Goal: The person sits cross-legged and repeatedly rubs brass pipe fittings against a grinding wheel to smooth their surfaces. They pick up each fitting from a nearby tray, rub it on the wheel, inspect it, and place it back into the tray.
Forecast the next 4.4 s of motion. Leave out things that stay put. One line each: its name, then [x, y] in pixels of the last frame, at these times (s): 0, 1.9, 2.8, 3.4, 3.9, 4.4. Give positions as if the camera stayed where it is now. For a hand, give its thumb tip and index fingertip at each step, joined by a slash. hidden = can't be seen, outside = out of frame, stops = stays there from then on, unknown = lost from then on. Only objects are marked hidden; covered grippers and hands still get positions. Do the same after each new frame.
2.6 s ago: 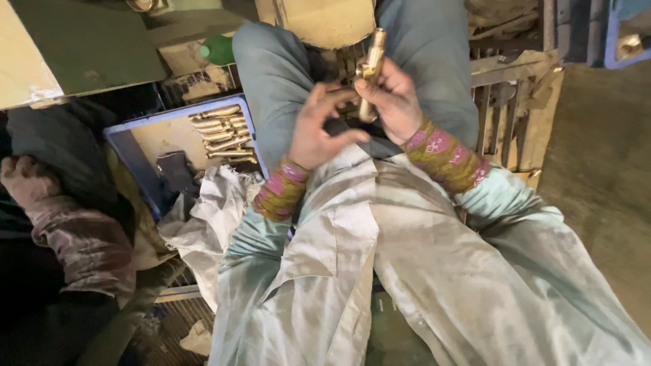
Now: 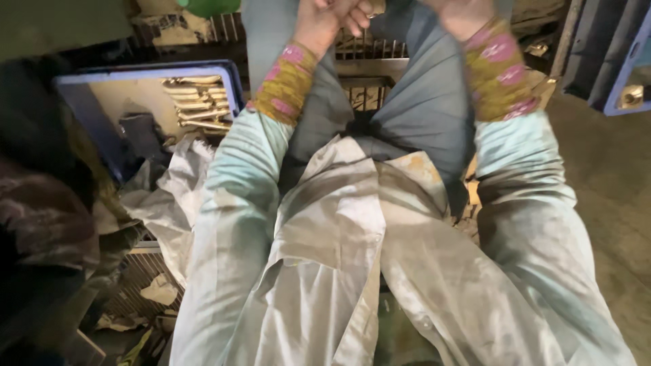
brass tap fitting: [376, 6] [372, 13] [360, 90] [338, 5] outside outside
left hand: outside/[365, 1] outside/[361, 17] [345, 63]/[367, 40] [322, 16]/outside outside outside
right hand: [413, 1]/[417, 5] [410, 13]/outside [402, 68]/[387, 54] [396, 10]/[383, 9] [398, 2]/[388, 12] outside/[386, 8]

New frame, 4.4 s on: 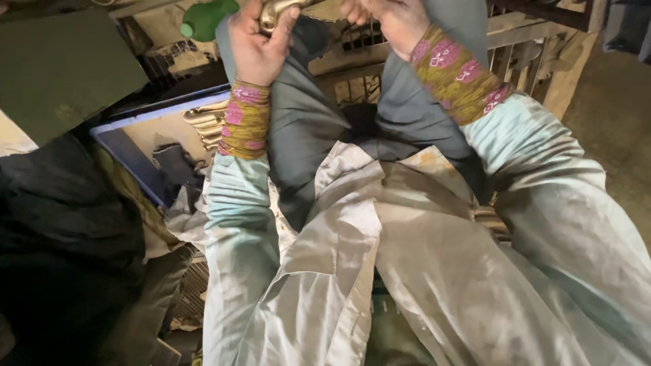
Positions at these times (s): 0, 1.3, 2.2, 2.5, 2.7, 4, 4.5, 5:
brass tap fitting: [290, 5] [380, 168] [351, 150] [338, 155] [329, 153] hidden hidden hidden
brass tap fitting: hidden hidden hidden hidden hidden [258, 224] [263, 209] [268, 194]
left hand: [295, 9]/[286, 11] [366, 185]/[351, 155] [334, 177]/[329, 151] [322, 164]/[315, 132] [318, 154]/[314, 126] [274, 166]/[276, 163] [262, 187]/[240, 196] [277, 208]/[280, 204]
right hand: outside/[354, 8] [371, 186]/[371, 146] [365, 165]/[348, 122] [351, 160]/[332, 110] [339, 152]/[322, 96] [350, 110]/[346, 94] [344, 116]/[340, 99] [343, 117]/[337, 100]

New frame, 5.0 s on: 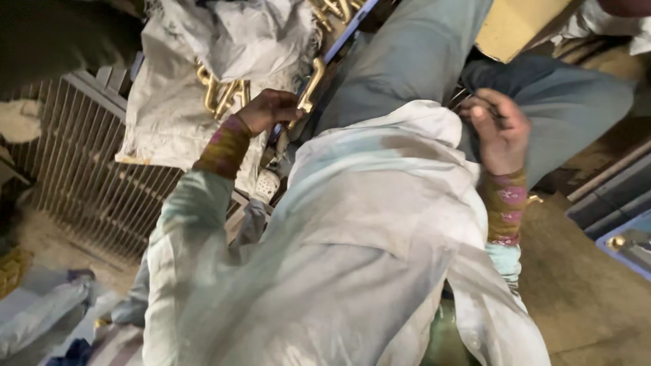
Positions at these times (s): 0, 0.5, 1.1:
brass tap fitting: [307, 94] [529, 127] [592, 169]
left hand: [304, 114]/[304, 113] [481, 123]/[507, 103] [625, 125]/outside
right hand: [476, 109]/[479, 93] [558, 146]/[563, 119] [482, 195]/[547, 201]

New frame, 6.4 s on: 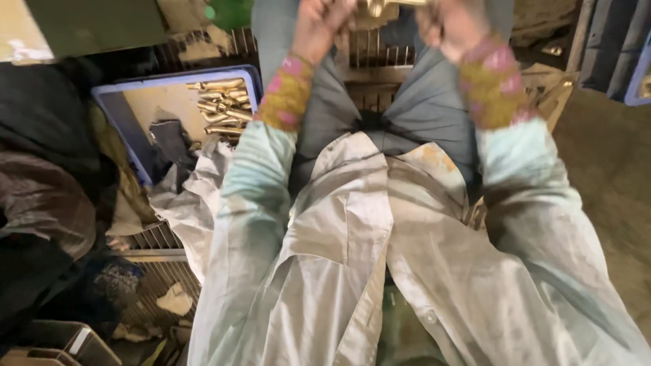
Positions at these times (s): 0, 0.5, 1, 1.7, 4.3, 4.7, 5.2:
brass tap fitting: [387, 4] [391, 116] [403, 159] [404, 153] hidden [313, 68] [201, 94]
left hand: [350, 1]/[353, 8] [353, 113]/[364, 81] [366, 181]/[365, 139] [363, 175]/[355, 132] outside [291, 57]/[290, 38] [186, 79]/[187, 80]
right hand: outside [406, 140]/[435, 129] [434, 165]/[473, 148] [438, 161]/[468, 160] unknown

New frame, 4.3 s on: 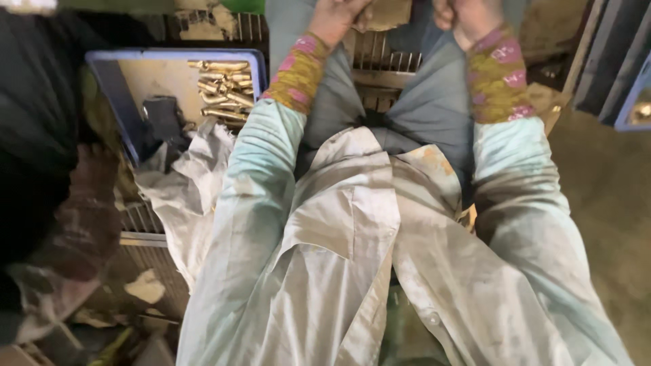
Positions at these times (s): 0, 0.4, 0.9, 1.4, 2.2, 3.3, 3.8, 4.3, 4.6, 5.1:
brass tap fitting: hidden [329, 58] [204, 79] hidden hidden hidden hidden hidden hidden hidden
brass tap fitting: hidden hidden hidden [231, 213] hidden [375, 129] [402, 135] stops
left hand: outside/[372, 3] [308, 45]/[309, 27] [192, 62]/[191, 64] [251, 163]/[250, 162] [229, 173]/[222, 169] [322, 124]/[326, 80] [384, 108]/[411, 71] [391, 97]/[428, 73] [388, 103]/[429, 78] [386, 99]/[420, 76]

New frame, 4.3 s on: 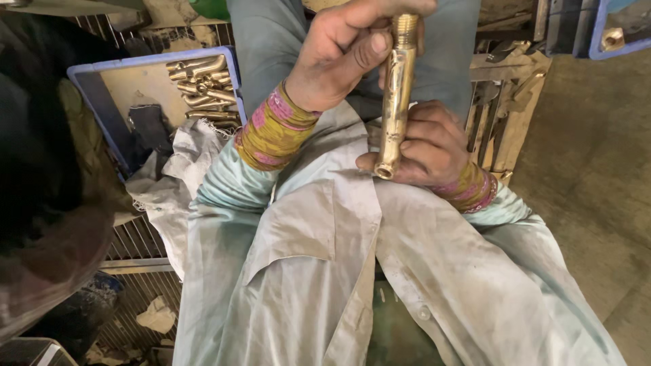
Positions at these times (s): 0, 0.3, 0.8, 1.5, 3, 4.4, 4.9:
brass tap fitting: [396, 97] [394, 98] [393, 98] [394, 101] [380, 96] stops
left hand: [382, 43]/[419, 15] [380, 48]/[421, 19] [377, 45]/[412, 20] [378, 53]/[404, 26] [370, 79]/[386, 23] [355, 94]/[373, 25] [350, 100]/[365, 18]
right hand: [358, 162]/[405, 142] [355, 159]/[400, 145] [356, 166]/[404, 144] [358, 172]/[407, 143] [345, 159]/[384, 143] [349, 164]/[383, 156] [356, 160]/[369, 162]

